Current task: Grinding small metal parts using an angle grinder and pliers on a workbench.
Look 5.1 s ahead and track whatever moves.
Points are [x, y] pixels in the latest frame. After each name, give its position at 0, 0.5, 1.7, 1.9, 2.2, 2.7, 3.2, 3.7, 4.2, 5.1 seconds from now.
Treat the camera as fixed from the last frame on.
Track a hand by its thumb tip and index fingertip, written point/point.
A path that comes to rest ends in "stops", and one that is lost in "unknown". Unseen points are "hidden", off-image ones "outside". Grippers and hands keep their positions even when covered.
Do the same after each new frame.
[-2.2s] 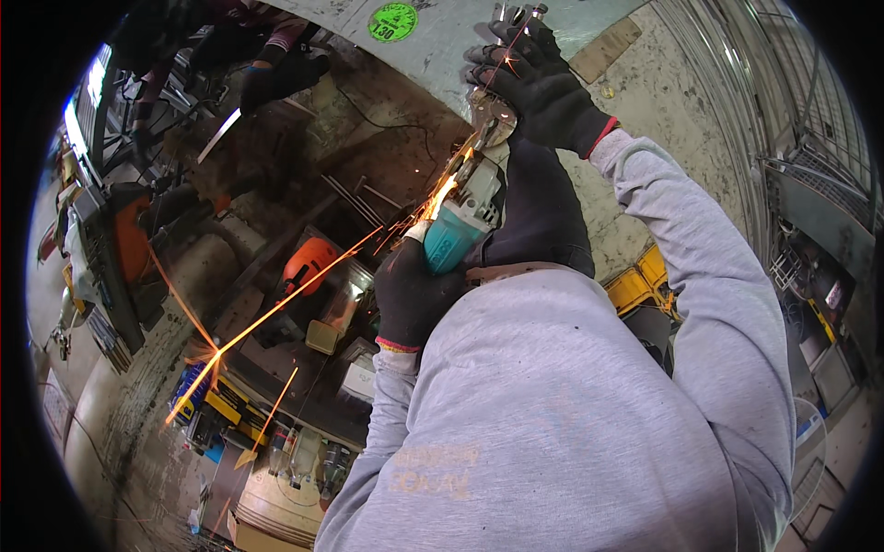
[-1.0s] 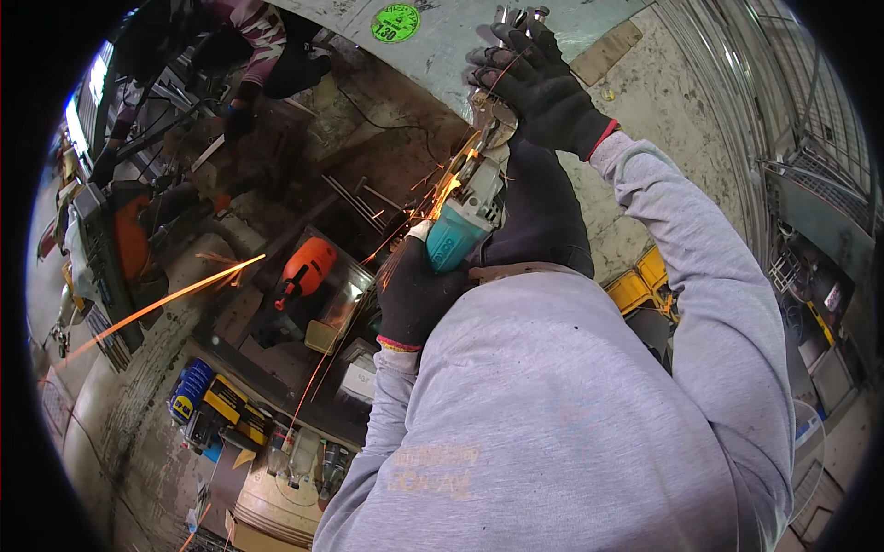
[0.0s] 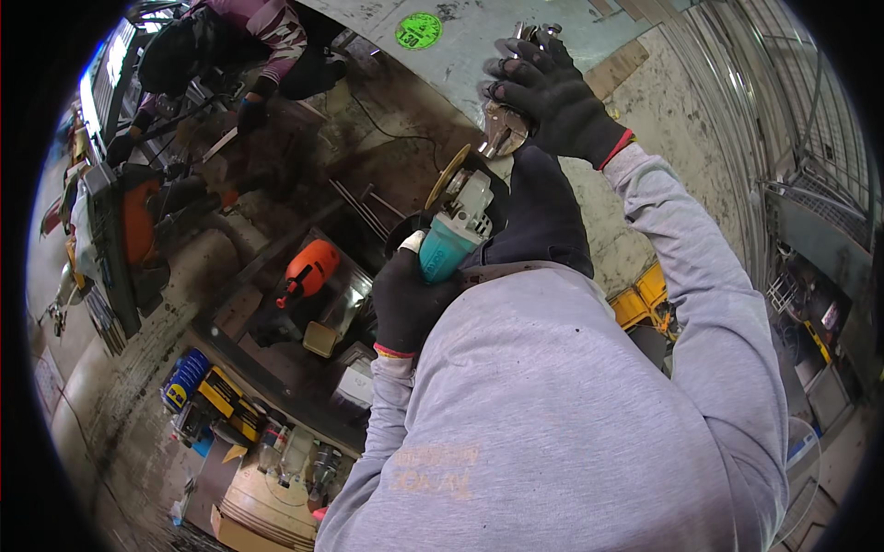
locking pliers with small metal part: [511, 108] [511, 107] [497, 102] stops
right hand: [512, 108]/[491, 89] [510, 107]/[490, 88] [494, 103]/[477, 88] stops

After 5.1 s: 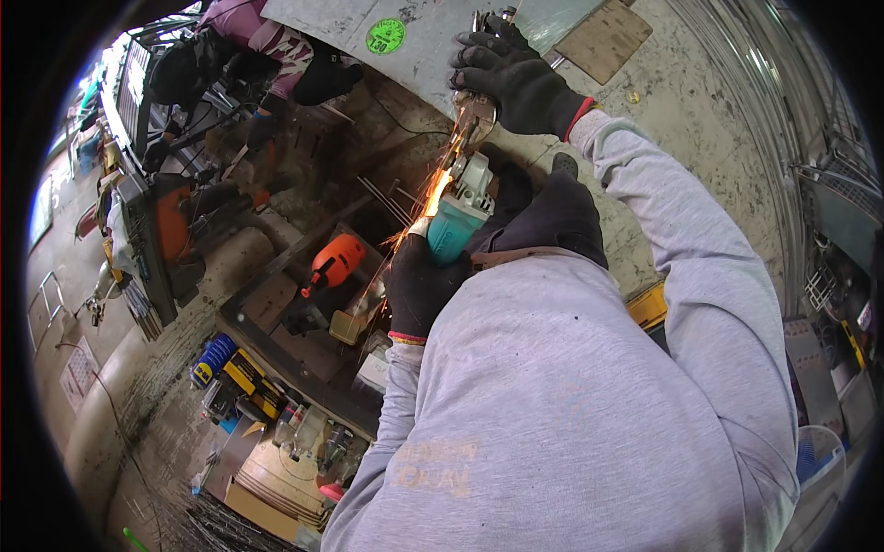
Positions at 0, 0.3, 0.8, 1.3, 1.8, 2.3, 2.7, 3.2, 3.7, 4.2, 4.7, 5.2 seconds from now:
teal angle grinder: [457, 213] [457, 212] [455, 213] [455, 215] [404, 218] [453, 219] [461, 216] [465, 210] [465, 207] [454, 225] [460, 221] [463, 213]
left hand: [469, 254]/[437, 222] [468, 253]/[437, 224] [467, 253]/[436, 223] [462, 256]/[433, 226] [436, 254]/[404, 236] [461, 261]/[432, 225] [461, 261]/[437, 220] [465, 256]/[439, 214] [469, 251]/[442, 212] [458, 266]/[430, 231] [466, 265]/[439, 226] [463, 254]/[436, 220]
right hand: [481, 89]/[457, 80] [479, 90]/[455, 80] [469, 103]/[448, 79] [475, 96]/[452, 77] [499, 87]/[455, 74] [499, 84]/[464, 75] [497, 87]/[461, 75] [497, 88]/[461, 76] [496, 88]/[463, 76] [504, 85]/[465, 75] [499, 84]/[464, 76] [496, 88]/[462, 77]

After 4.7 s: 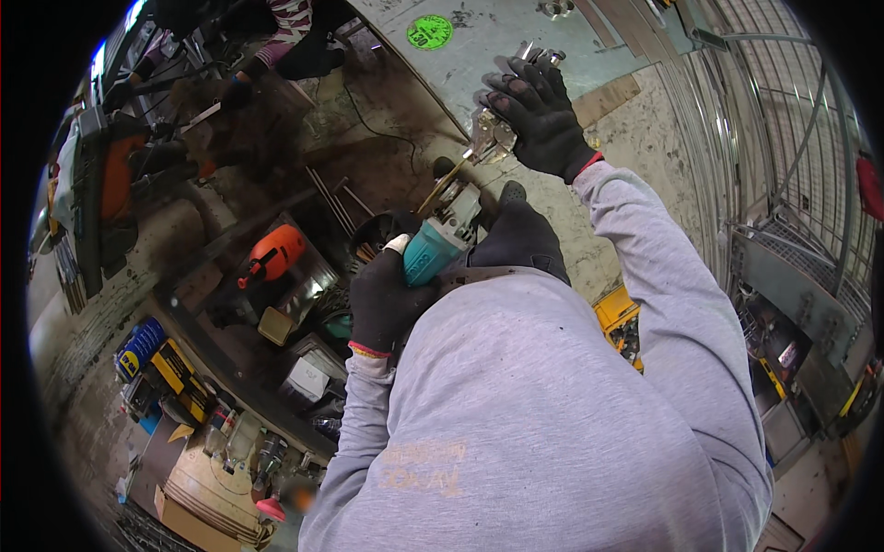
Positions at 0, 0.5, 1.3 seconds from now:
teal angle grinder: [438, 236] [442, 229] [370, 220]
left hand: [436, 280]/[415, 238] [434, 270]/[414, 231] [389, 267]/[359, 239]

